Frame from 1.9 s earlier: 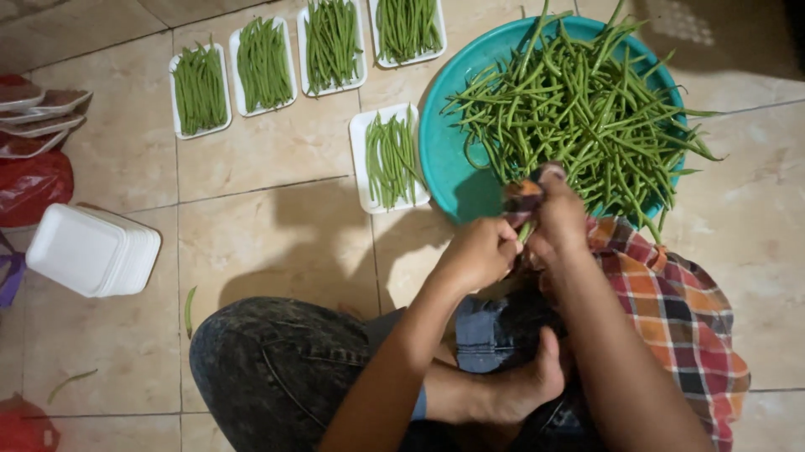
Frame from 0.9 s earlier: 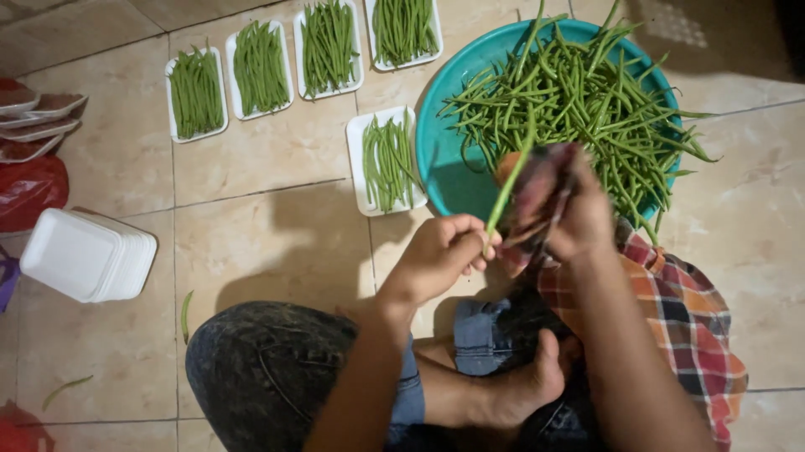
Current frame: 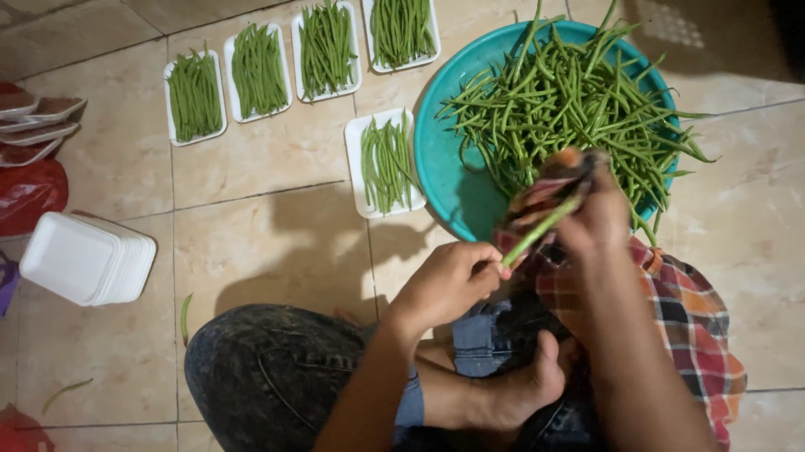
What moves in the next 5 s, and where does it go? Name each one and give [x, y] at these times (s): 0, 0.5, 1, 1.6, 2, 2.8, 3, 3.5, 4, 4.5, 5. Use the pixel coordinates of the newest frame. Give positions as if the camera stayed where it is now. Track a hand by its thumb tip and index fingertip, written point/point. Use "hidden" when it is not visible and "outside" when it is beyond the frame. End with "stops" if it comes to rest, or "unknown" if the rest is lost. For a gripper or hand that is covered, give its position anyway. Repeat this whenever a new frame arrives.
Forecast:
plaid cloth: [646, 286] [643, 290] [638, 288] [623, 274] [618, 269] [611, 270] [624, 275] [639, 285] [639, 290] [643, 288] [650, 286]
green bean: [548, 223] [522, 182] [494, 213] [364, 149] [376, 163] hidden hidden hidden hidden hidden hidden
green bean: hidden hidden hidden hidden hidden hidden hidden [540, 142] [539, 170] [562, 209] [503, 188]
left hand: [498, 272]/[502, 277] [484, 246]/[490, 244] [487, 163]/[492, 168] [344, 96]/[347, 99] [366, 127]/[364, 126] [491, 121]/[484, 125] [516, 122]/[499, 133] [516, 170]/[509, 167] [516, 225]/[512, 215] [538, 261]/[528, 254] [483, 239]/[495, 233]
right hand: [597, 155]/[570, 156] [531, 170]/[509, 167] [492, 190]/[474, 194] [489, 209]/[480, 223] [493, 211]/[485, 223] [483, 190]/[471, 209] [509, 172]/[500, 198] [544, 166]/[510, 173] [529, 172]/[513, 179] [595, 150]/[575, 163] [617, 137]/[575, 148]

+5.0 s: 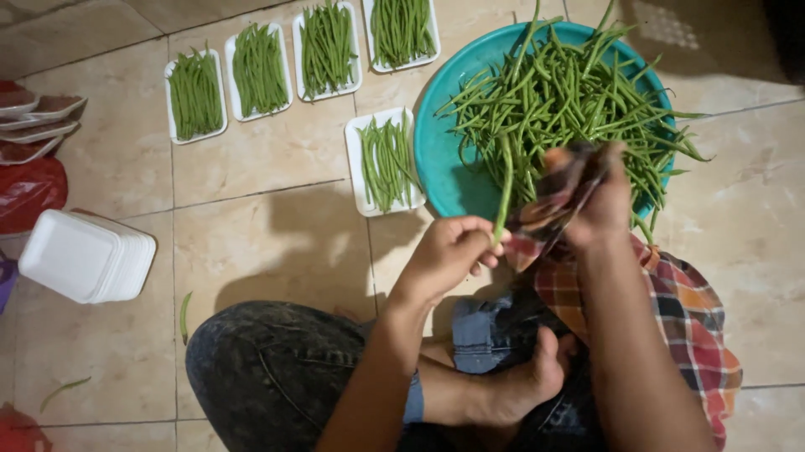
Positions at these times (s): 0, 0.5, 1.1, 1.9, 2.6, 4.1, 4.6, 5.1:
plaid cloth: [654, 286] [642, 291] [639, 289] [637, 287] [650, 277] [640, 291] [642, 288] [658, 287]
green bean: [507, 188] [521, 208] [470, 247] [512, 236] [417, 202] hidden hidden hidden
green bean: hidden hidden hidden hidden hidden [521, 153] [557, 195] [542, 219]
left hand: [487, 239]/[499, 233] [494, 246]/[503, 247] [469, 239]/[478, 224] [515, 253]/[503, 246] [442, 210]/[438, 222] [510, 196]/[506, 198] [527, 247]/[519, 253] [481, 264]/[481, 275]
right hand: [621, 139]/[579, 150] [537, 168]/[524, 177] [491, 210]/[490, 229] [507, 186]/[508, 201] [595, 158]/[605, 179] [518, 175]/[506, 183] [567, 156]/[551, 172] [630, 151]/[609, 159]

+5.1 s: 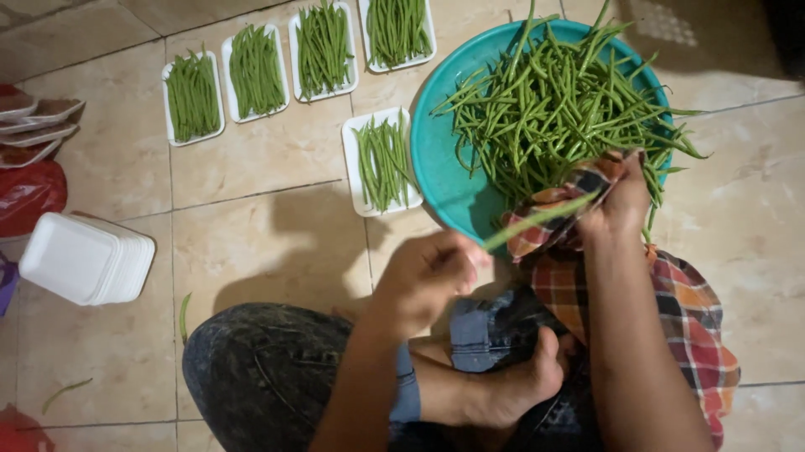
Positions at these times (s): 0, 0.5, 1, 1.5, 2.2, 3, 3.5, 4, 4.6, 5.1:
plaid cloth: [660, 286] [634, 286] [660, 288] [635, 284] [640, 276] [637, 272] [637, 275] [643, 288] stops
green bean: [541, 218] [504, 189] [498, 254] [484, 222] [524, 214] [390, 157] hidden hidden hidden hidden
green bean: hidden hidden hidden hidden hidden hidden hidden [546, 136] [548, 220] [489, 234]
left hand: [479, 264]/[480, 275] [486, 226]/[495, 238] [443, 262]/[431, 288] [488, 174]/[467, 191] [490, 252]/[484, 262] [411, 168]/[399, 170] [529, 104]/[510, 83] [528, 162]/[534, 165] [505, 254]/[507, 257] [478, 242]/[451, 252]
right hand: [632, 149]/[610, 157] [507, 186]/[500, 196] [603, 143]/[558, 143] [495, 199]/[492, 217] [563, 158]/[557, 167] [567, 155]/[551, 161] [546, 155]/[529, 167] [550, 159]/[538, 169] [592, 153]/[580, 168] [564, 136]/[513, 162]

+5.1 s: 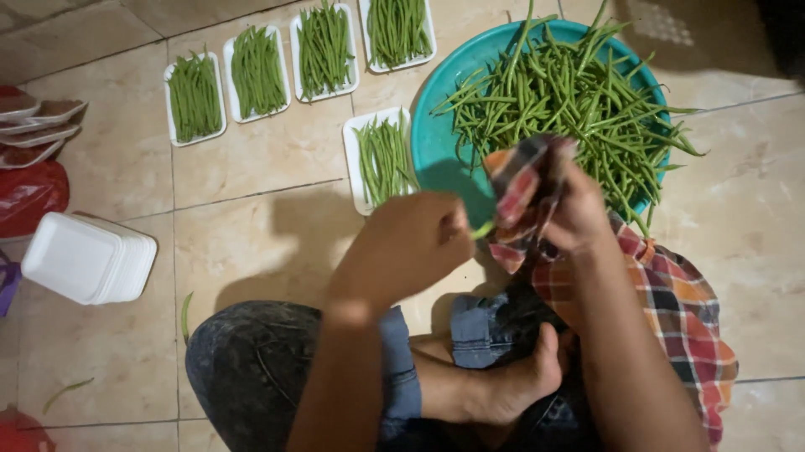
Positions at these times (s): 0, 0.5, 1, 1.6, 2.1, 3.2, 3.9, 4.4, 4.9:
plaid cloth: [644, 281] [640, 281] [638, 285] [640, 283] [658, 272] [583, 263] [645, 274] [635, 288] [635, 288]
green bean: [488, 226] [524, 212] [532, 151] [550, 207] [539, 234] [372, 162] hidden hidden hidden
green bean: hidden hidden hidden hidden hidden hidden hidden [544, 131] [547, 160]
left hand: [477, 233]/[451, 244] [523, 184]/[497, 197] [509, 195]/[505, 207] [527, 254]/[517, 266] [509, 268]/[490, 290] [383, 184]/[386, 193] [489, 147]/[487, 122] [529, 155]/[524, 151] [528, 201]/[526, 202]
right hand: [561, 130]/[511, 157] [535, 162]/[526, 162] [513, 170]/[505, 170] [579, 144]/[570, 173] [620, 139]/[618, 157] [646, 146]/[627, 142] [597, 149]/[566, 148] [559, 164]/[547, 173] [546, 166]/[541, 176]

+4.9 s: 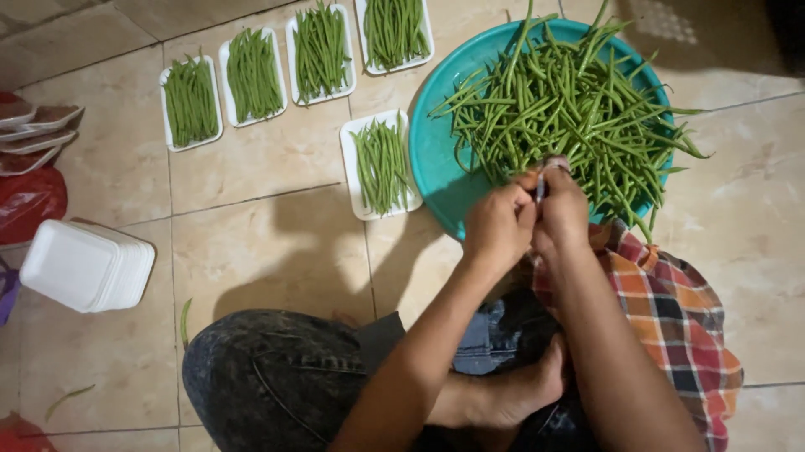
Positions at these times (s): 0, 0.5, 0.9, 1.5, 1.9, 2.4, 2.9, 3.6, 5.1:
plaid cloth: [642, 291] [653, 290] [641, 286] [643, 288] [651, 287] [643, 287] [635, 282] [618, 272] [633, 283]
green bean: [551, 161] [570, 217] [534, 161] [540, 192] [532, 171] [519, 188] [482, 156] [364, 168] hidden
left hand: [531, 203]/[529, 203] [543, 265]/[540, 260] [495, 204]/[506, 209] [518, 221]/[519, 230] [502, 224]/[511, 228] [506, 159]/[497, 150] [467, 118]/[464, 116] [353, 145]/[353, 145] [544, 155]/[492, 150]
right hand: [549, 166]/[545, 176] [613, 148]/[601, 161] [583, 139]/[538, 133] [557, 158]/[549, 163] [602, 144]/[580, 144] [534, 160]/[517, 173] [499, 187]/[487, 191] [515, 185]/[510, 191] [487, 201]/[484, 215]

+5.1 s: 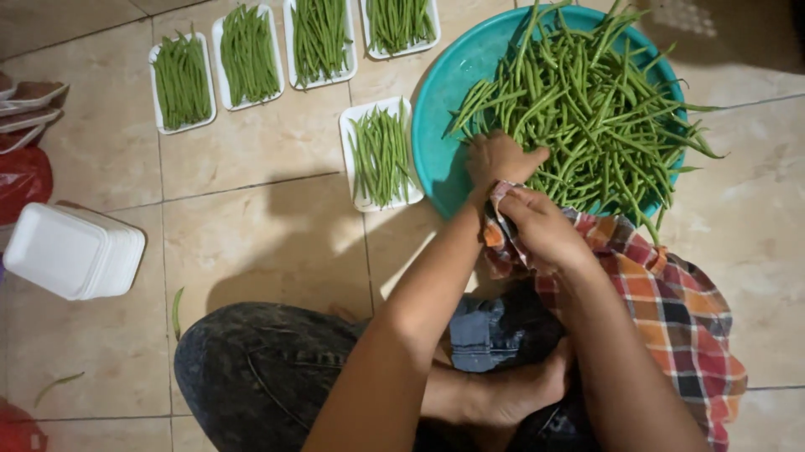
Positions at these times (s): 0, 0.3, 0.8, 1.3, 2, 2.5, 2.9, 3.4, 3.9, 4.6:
plaid cloth: [642, 286] [641, 287] [635, 283] [632, 284] [634, 284] [643, 291] [647, 291] [659, 288] [674, 289] [648, 290]
bunch of green beans: [522, 113] [526, 105] [535, 72] [518, 105] hidden hidden hidden hidden hidden hidden
green bean: hidden hidden hidden hidden [508, 132] [565, 141] [577, 155] [579, 215] [581, 239] [528, 201]
left hand: [554, 150]/[499, 142] [542, 150]/[493, 130] [534, 119]/[521, 109] [473, 135]/[443, 109] [501, 151]/[498, 144] [536, 168]/[540, 158] [549, 218]/[546, 214] [547, 263]/[543, 262] [501, 267]/[515, 270] [495, 235]/[500, 244]
right hand: [493, 196]/[489, 211] [492, 202]/[488, 217] [470, 228]/[466, 240] [459, 261]/[473, 276] [475, 268]/[489, 287] [537, 151]/[514, 167] [580, 154]/[563, 163] [626, 134]/[613, 158] [647, 149]/[654, 152] [553, 157]/[547, 171]

